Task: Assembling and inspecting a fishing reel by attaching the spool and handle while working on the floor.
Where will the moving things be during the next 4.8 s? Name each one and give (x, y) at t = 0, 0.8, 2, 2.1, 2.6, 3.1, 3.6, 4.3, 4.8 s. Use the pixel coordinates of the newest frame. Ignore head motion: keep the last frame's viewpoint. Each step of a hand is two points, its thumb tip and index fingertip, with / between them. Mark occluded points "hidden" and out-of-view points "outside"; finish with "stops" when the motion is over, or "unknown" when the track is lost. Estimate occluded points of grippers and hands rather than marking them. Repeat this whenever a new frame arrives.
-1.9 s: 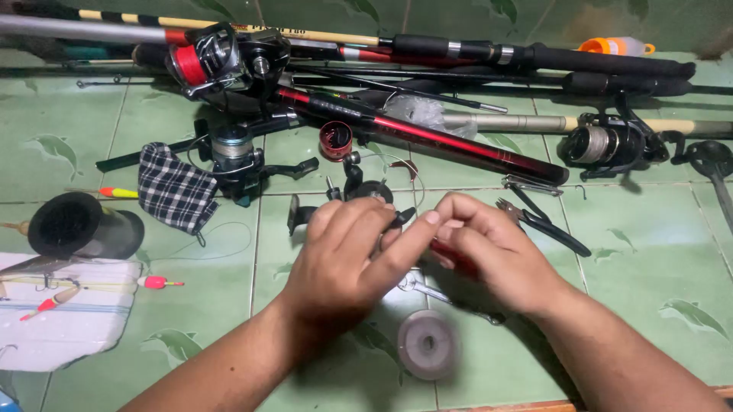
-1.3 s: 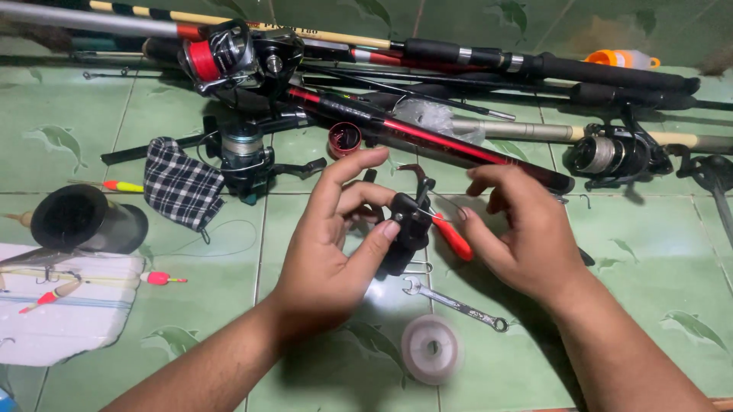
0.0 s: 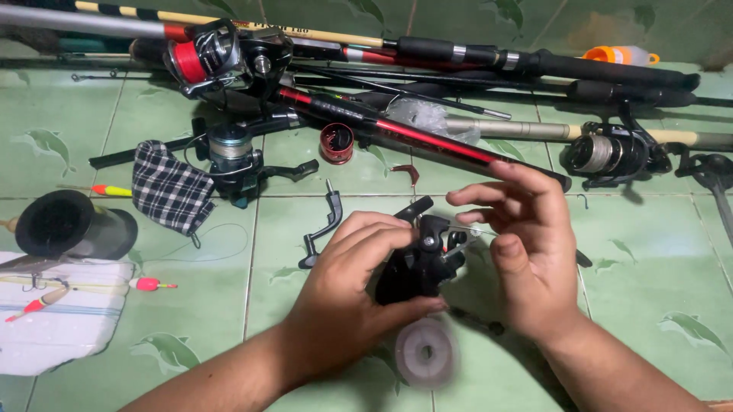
black spinning reel body: (418, 257) (412, 243) (406, 232) (409, 241) (399, 228) (402, 234) (405, 237) (417, 258) (394, 230)
left hand: (439, 308)/(423, 244) (429, 290)/(417, 225) (421, 272)/(410, 210) (425, 285)/(421, 230) (415, 265)/(405, 223) (420, 273)/(407, 212) (422, 279)/(424, 221) (416, 306)/(433, 242) (394, 274)/(389, 186)
right hand: (500, 240)/(496, 164) (456, 300)/(502, 169) (455, 255)/(470, 161) (484, 211)/(483, 151) (498, 262)/(493, 158) (443, 287)/(478, 154) (554, 244)/(459, 192) (483, 225)/(482, 154) (514, 284)/(530, 185)

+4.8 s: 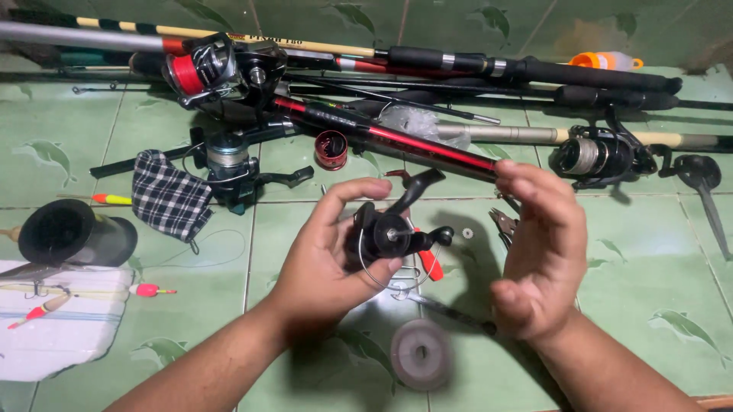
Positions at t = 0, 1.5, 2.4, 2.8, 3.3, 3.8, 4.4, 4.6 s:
black spinning reel body: (387, 232) (393, 208) (467, 144) (447, 154) (430, 168) (419, 172) (429, 179) (428, 187)
black reel crank handle: hidden hidden (332, 214) (344, 171) (379, 203) (381, 209) (394, 219) (394, 219)
left hand: (388, 275)/(382, 190) (333, 198)/(354, 184) (325, 239)/(315, 224) (331, 199)/(325, 184) (355, 224)/(368, 231) (363, 230)/(368, 228) (377, 237)/(377, 228) (380, 239)/(378, 233)
right hand: (500, 282)/(515, 187) (454, 249)/(440, 229) (507, 195)/(502, 177) (506, 195)/(494, 180) (508, 195)/(488, 181) (481, 215)/(467, 198) (507, 190)/(486, 234) (495, 207)/(480, 245)

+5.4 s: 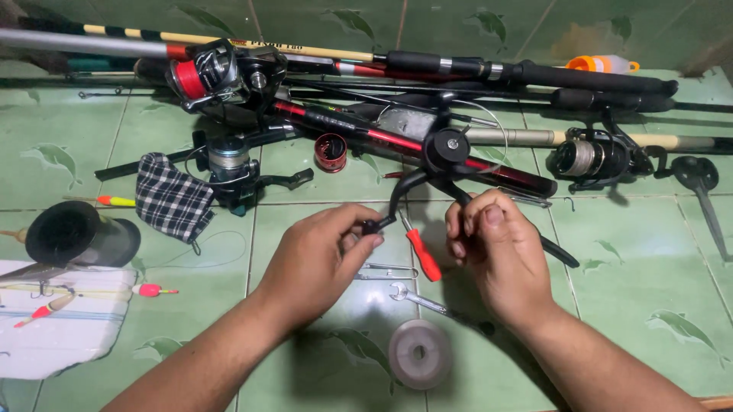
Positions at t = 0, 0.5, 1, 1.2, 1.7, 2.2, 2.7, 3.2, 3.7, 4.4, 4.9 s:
black spinning reel body: (446, 156) (459, 158) (462, 150) (457, 149) (452, 153) (442, 163) (452, 155) (443, 159) (433, 165) (435, 166) (450, 159)
black reel crank handle: (396, 199) (398, 194) (415, 210) (397, 173) (403, 209) (402, 211) (409, 211) (403, 210) (403, 218) (375, 192) (389, 194)
left hand: (372, 242)/(380, 221) (363, 218)/(369, 196) (353, 225)/(332, 168) (362, 241)/(340, 174) (374, 237)/(368, 232) (380, 253)/(389, 232) (396, 259)/(397, 236) (393, 251)/(392, 235) (400, 273)/(397, 250) (332, 197)/(330, 180) (352, 214)/(354, 200)
right hand: (492, 206)/(472, 231) (525, 202)/(502, 235) (523, 204)/(498, 227) (516, 205)/(490, 230) (507, 208)/(483, 232) (487, 214)/(469, 237) (510, 204)/(488, 233) (502, 200)/(483, 237) (485, 212)/(466, 236) (498, 218)/(473, 241) (507, 218)/(484, 240)

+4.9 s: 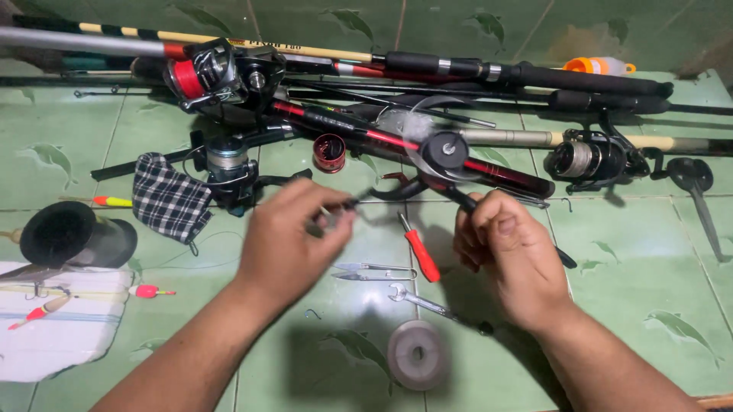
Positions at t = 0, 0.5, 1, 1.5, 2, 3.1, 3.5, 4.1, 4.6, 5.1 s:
black spinning reel body: (443, 159) (437, 161) (431, 166) (417, 183) (428, 171) (427, 173) (419, 178) (437, 167) (419, 179) (424, 174)
black reel crank handle: (383, 195) (398, 214) (402, 222) (379, 221) (367, 196) (376, 203) (373, 210) (379, 211) (394, 235) (368, 211)
left hand: (346, 216)/(348, 201) (378, 261)/(378, 247) (399, 262)/(394, 255) (363, 242)/(355, 226) (328, 199)/(322, 182) (336, 217)/(332, 199) (340, 220)/(341, 218) (361, 226)/(368, 199) (385, 298)/(392, 269) (350, 214)/(345, 197)
right hand: (501, 217)/(478, 240) (493, 211)/(472, 234) (489, 211)/(472, 247) (471, 223)/(458, 252) (486, 221)/(465, 245) (481, 225)/(463, 246) (468, 227)/(458, 250) (515, 210)/(483, 245) (496, 208)/(471, 241) (485, 226)/(460, 252)

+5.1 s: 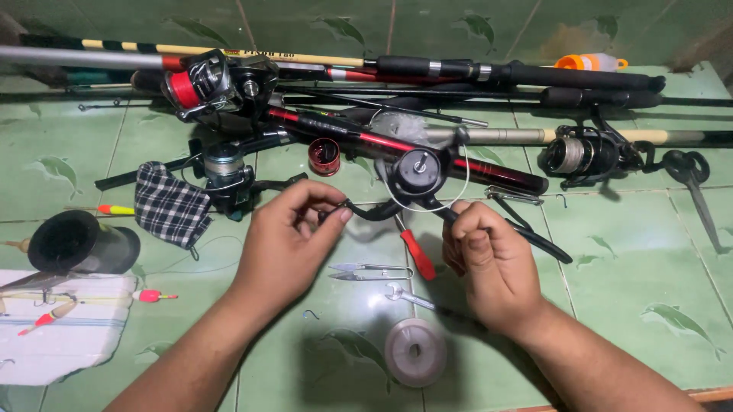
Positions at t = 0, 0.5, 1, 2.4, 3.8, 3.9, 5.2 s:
black spinning reel body: (418, 177) (409, 182) (380, 211) (409, 238) (314, 173) (311, 171) (327, 176)
black reel crank handle: (365, 214) (370, 212) (344, 226) (358, 259) hidden hidden hidden
left hand: (348, 218)/(343, 201) (358, 231)/(365, 217) (355, 237)/(367, 215) (382, 269)/(376, 233) (308, 205)/(303, 194) (298, 196)/(299, 195) (322, 206)/(323, 205)
right hand: (477, 226)/(455, 253) (458, 223)/(439, 252) (395, 356)/(361, 276) (427, 267)/(421, 231) (360, 176)/(363, 174) (363, 180)/(365, 176) (377, 234)/(381, 234)

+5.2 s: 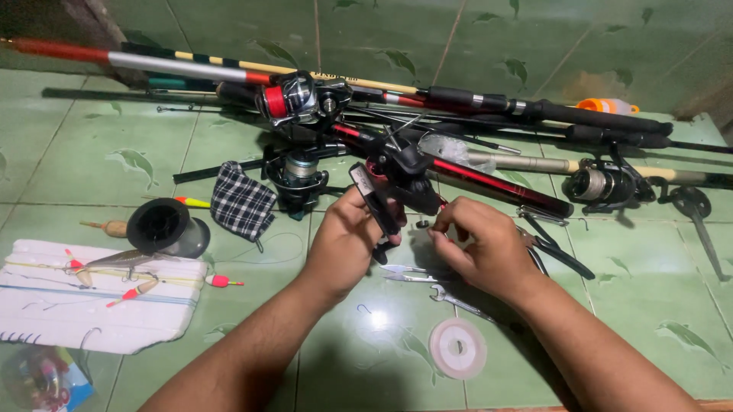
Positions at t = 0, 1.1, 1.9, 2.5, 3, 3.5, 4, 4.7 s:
black spinning reel body: (405, 177) (410, 189) (428, 225) (433, 223) (436, 218) (440, 221) (432, 216) (439, 217)
small black handle screw cap: (423, 224) (443, 222) (462, 233) (463, 229) (460, 228) (462, 230) (456, 225) (455, 230)
left hand: (398, 202)/(399, 201) (404, 222)/(410, 209) (416, 243)/(430, 225) (419, 243)/(430, 224) (416, 242)/(428, 225) (416, 247)/(422, 228) (421, 238)/(427, 223) (422, 232)/(423, 218)
right hand: (431, 233)/(436, 232) (439, 231)/(435, 212) (469, 245)/(474, 226) (466, 245)/(477, 225) (464, 244)/(470, 226) (458, 242)/(472, 234) (472, 233)/(471, 217) (456, 240)/(461, 221)

